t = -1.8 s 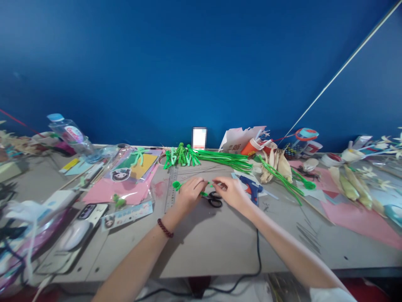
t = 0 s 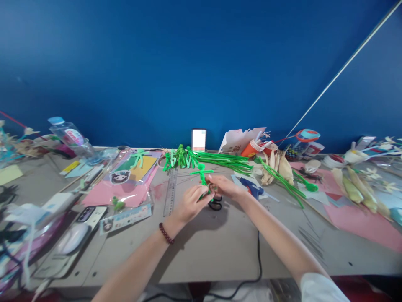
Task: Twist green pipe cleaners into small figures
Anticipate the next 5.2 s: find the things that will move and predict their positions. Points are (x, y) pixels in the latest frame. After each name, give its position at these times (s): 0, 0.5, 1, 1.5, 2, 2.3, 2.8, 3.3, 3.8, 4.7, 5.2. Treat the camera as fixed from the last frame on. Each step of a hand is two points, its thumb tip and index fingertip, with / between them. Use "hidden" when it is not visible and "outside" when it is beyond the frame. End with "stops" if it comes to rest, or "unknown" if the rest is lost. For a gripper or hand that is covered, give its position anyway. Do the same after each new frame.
green pipe cleaner figure: (203, 179) (211, 178) (207, 182) (208, 179) (206, 179) (201, 175) (198, 175) (198, 179) (198, 181) (197, 180) (192, 177)
left hand: (209, 197)/(214, 196) (207, 186)/(207, 185) (209, 189)/(205, 191) (205, 185)/(205, 187) (206, 186)/(206, 186) (203, 183)/(202, 183) (199, 179)/(198, 180) (201, 181)/(199, 183) (200, 180)/(199, 183) unknown
right hand: (208, 176)/(204, 186) (207, 180)/(206, 180) (204, 184)/(208, 186) (204, 180)/(208, 185) (208, 177)/(207, 183) (206, 180)/(204, 179) (205, 182)/(202, 179) (206, 183)/(201, 183) (206, 182)/(202, 181) (206, 182)/(203, 183) (206, 182)/(206, 168)

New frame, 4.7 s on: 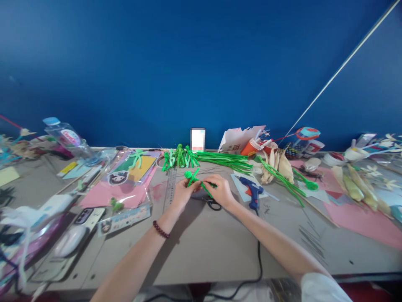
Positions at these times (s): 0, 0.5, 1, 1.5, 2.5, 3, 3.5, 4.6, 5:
green pipe cleaner figure: (196, 180) (191, 177) (191, 177) (191, 178) (191, 178) (195, 173) (193, 177) (203, 188) (204, 188)
right hand: (206, 182)/(202, 183) (205, 182)/(206, 167) (206, 180)/(206, 167) (208, 177)/(209, 173) (204, 187)/(203, 171) (204, 180)/(207, 174) (203, 182)/(202, 183) (206, 181)/(204, 180) (207, 183)/(206, 187)

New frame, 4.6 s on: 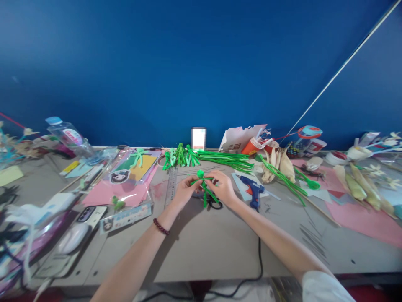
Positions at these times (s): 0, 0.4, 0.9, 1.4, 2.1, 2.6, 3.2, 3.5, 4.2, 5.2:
green pipe cleaner figure: (204, 187) (204, 187) (204, 189) (203, 190) (202, 186) (202, 186) (202, 187) (203, 187) (207, 183) (209, 180)
left hand: (204, 181)/(203, 183) (204, 182)/(203, 186) (205, 183)/(204, 187) (205, 183)/(204, 186) (202, 179)/(200, 178) (201, 180)/(200, 179) (200, 183)/(201, 182) (202, 185)/(200, 188) (203, 182)/(206, 185) (205, 184)/(211, 188)
right hand: (207, 180)/(204, 179) (208, 181)/(207, 186) (208, 184)/(207, 190) (207, 185)/(205, 190) (206, 180)/(204, 183) (204, 180)/(205, 184) (204, 181)/(205, 186) (204, 182)/(203, 186) (208, 176)/(209, 183) (212, 172)/(215, 178)

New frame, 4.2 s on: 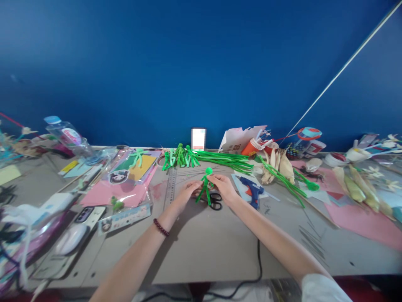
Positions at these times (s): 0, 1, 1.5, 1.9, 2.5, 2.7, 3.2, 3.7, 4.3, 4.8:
right hand: (208, 177)/(209, 184) (212, 173)/(214, 179) (214, 171)/(213, 177) (209, 176)/(212, 185) (207, 177)/(209, 188) (204, 180)/(205, 186) (209, 175)/(205, 176) (208, 176)/(205, 169) (209, 179)/(203, 176) (211, 177)/(207, 172)

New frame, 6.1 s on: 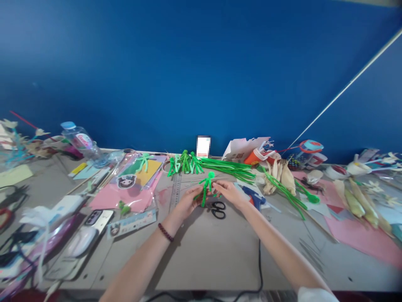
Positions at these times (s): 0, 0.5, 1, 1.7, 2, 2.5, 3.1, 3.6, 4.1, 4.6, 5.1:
green pipe cleaner figure: (207, 185) (205, 178) (194, 168) (209, 159) stops
green pipe cleaner figure: (172, 167) (172, 167) (172, 167) (172, 167) (172, 164) (199, 158) (214, 175) stops
left hand: (204, 189)/(209, 188) (200, 185)/(199, 181) (193, 187)/(193, 177) (172, 168)/(170, 165) (171, 169)/(172, 166) (195, 161)/(195, 159) (212, 184)/(212, 179) (215, 188)/(210, 188) (215, 188)/(210, 188) (215, 183)/(213, 185) (213, 175)/(214, 174)
right hand: (213, 184)/(211, 190) (203, 179)/(202, 182) (195, 170)/(195, 167) (211, 179)/(209, 179) (222, 177)/(219, 174) (213, 169)/(211, 165) (215, 169)/(213, 167) (215, 170)/(213, 170) (214, 171)/(212, 170) (216, 170)/(215, 166) (215, 171)/(214, 165)

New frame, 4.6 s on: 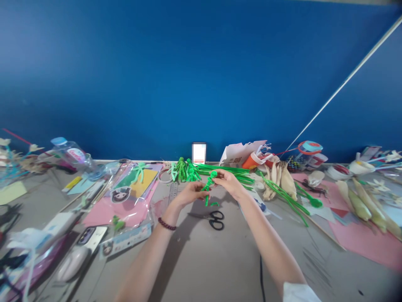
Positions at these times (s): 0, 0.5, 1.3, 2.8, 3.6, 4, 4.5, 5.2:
green pipe cleaner figure: (209, 184) (209, 184) (207, 185) (209, 185) (207, 178) (203, 180) (202, 182) (197, 180)
left hand: (211, 193)/(210, 194) (208, 184)/(210, 183) (203, 179)/(206, 181) (205, 180)/(204, 184) (208, 182)/(206, 176) (205, 181)/(203, 179) (205, 183)/(205, 180) (202, 180)/(200, 178)
right hand: (212, 179)/(211, 174) (210, 180)/(210, 173) (208, 181)/(207, 180) (210, 179)/(211, 181) (210, 178)/(211, 176) (208, 179)/(208, 177) (211, 179)/(206, 179) (211, 180)/(203, 180)

